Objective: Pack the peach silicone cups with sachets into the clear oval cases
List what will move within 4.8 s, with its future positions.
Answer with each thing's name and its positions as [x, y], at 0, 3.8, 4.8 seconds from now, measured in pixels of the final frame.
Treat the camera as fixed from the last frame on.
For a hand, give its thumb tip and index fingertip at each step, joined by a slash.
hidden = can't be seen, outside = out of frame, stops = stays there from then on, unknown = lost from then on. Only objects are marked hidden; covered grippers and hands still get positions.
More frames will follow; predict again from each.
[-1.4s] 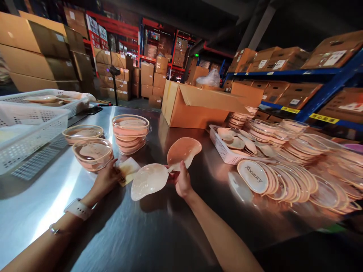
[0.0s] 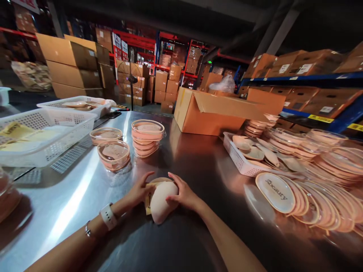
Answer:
peach silicone cup pair: [163, 200] [176, 180] [164, 201]
clear oval case: [114, 151] [131, 192] [141, 211]
left hand: [157, 185]/[156, 175] [132, 178]/[132, 184] [143, 200]/[153, 193]
right hand: [163, 201]/[165, 173] [187, 179]/[173, 178] [163, 223]/[160, 192]

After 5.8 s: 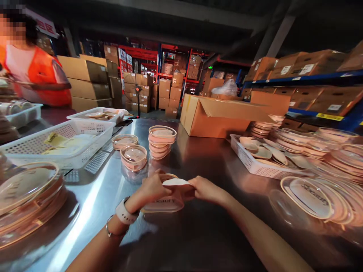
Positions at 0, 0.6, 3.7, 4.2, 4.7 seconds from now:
peach silicone cup pair: [178, 185] [171, 178] hidden hidden hidden
clear oval case: [163, 196] [162, 193] [175, 176] [179, 169] [120, 152]
left hand: [168, 190]/[177, 180] [174, 186]/[173, 173] [164, 179]/[158, 160] [167, 179]/[163, 154] [104, 176]/[117, 168]
right hand: [192, 194]/[189, 198] [178, 182]/[180, 187] unknown

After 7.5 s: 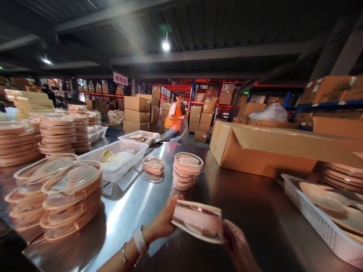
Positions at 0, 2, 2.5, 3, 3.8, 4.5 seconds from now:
clear oval case: [198, 221] [199, 234] [166, 204] [162, 203] stops
peach silicone cup pair: [198, 221] [199, 237] [219, 221] [202, 249] [189, 256] [190, 263]
yellow and white sachet: hidden hidden hidden hidden [211, 207] [193, 229]
left hand: [184, 222]/[186, 196] [181, 214]/[185, 210] [161, 185]/[159, 186] [199, 244]/[201, 241] [189, 221]/[199, 240] [186, 216]/[202, 234]
right hand: [220, 221]/[221, 237] [210, 233]/[201, 236] [228, 216]/[226, 221] unknown

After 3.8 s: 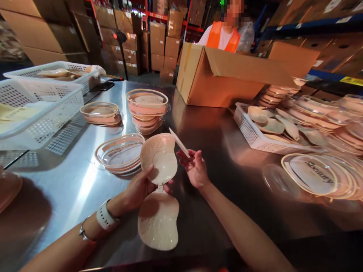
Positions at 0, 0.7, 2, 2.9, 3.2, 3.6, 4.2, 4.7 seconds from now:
clear oval case: [120, 153] [120, 153] [120, 153] [147, 158] [158, 186] [166, 165] stops
peach silicone cup pair: [159, 189] [160, 193] [175, 158] [165, 162] [161, 177] hidden hidden hidden
yellow and white sachet: [179, 143] [162, 166] [188, 169] hidden hidden hidden hidden hidden
left hand: [156, 163]/[169, 172] [153, 159]/[172, 167] [165, 178]/[171, 163] [152, 162]/[158, 153] [154, 177]/[161, 161] [159, 172]/[164, 152] [160, 178]/[162, 150] [166, 183]/[172, 166]
right hand: [196, 150]/[187, 152] [178, 171]/[166, 170] [178, 170]/[170, 161] [177, 166]/[166, 162] [174, 190]/[174, 169] [190, 149]/[183, 150] [175, 168]/[163, 174] [171, 168]/[170, 177]

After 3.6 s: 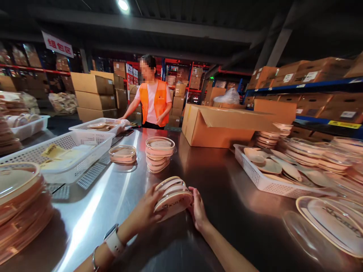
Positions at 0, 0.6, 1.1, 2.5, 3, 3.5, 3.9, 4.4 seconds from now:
clear oval case: [172, 199] [171, 193] [172, 193] outside outside outside outside hidden
clear oval case: [160, 146] [160, 146] [160, 146] [160, 146] [160, 146] [159, 152] [171, 188] [170, 189]
peach silicone cup pair: hidden hidden hidden hidden hidden [160, 151] [171, 187] [170, 189]
left hand: [164, 210]/[170, 188] [167, 211]/[169, 186] [171, 217]/[177, 204] outside [118, 167]/[129, 154] [151, 156]/[146, 155] [163, 197]/[153, 173] [161, 205]/[156, 188]
right hand: [193, 187]/[187, 188] [179, 203]/[168, 212] [176, 203]/[175, 215] [157, 235]/[155, 240] [159, 247]/[153, 244] [173, 206]/[170, 195] [176, 203]/[177, 186] [189, 197]/[173, 200]

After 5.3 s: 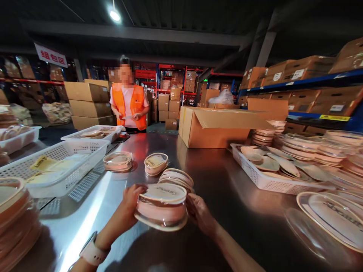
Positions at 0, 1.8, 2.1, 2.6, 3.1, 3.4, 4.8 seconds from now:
clear oval case: [162, 205] [126, 190] [119, 193] stops
peach silicone cup pair: [162, 210] [171, 192] [176, 208] [183, 233] [174, 257] [175, 259] [184, 213]
yellow and white sachet: hidden [192, 175] [177, 188] [179, 188] [181, 185] [198, 187] hidden
left hand: [145, 205]/[150, 191] [114, 177]/[113, 182] [139, 193]/[133, 184] [179, 239]/[186, 225] [172, 224]/[188, 255] [168, 218]/[192, 250] [176, 236]/[172, 206]

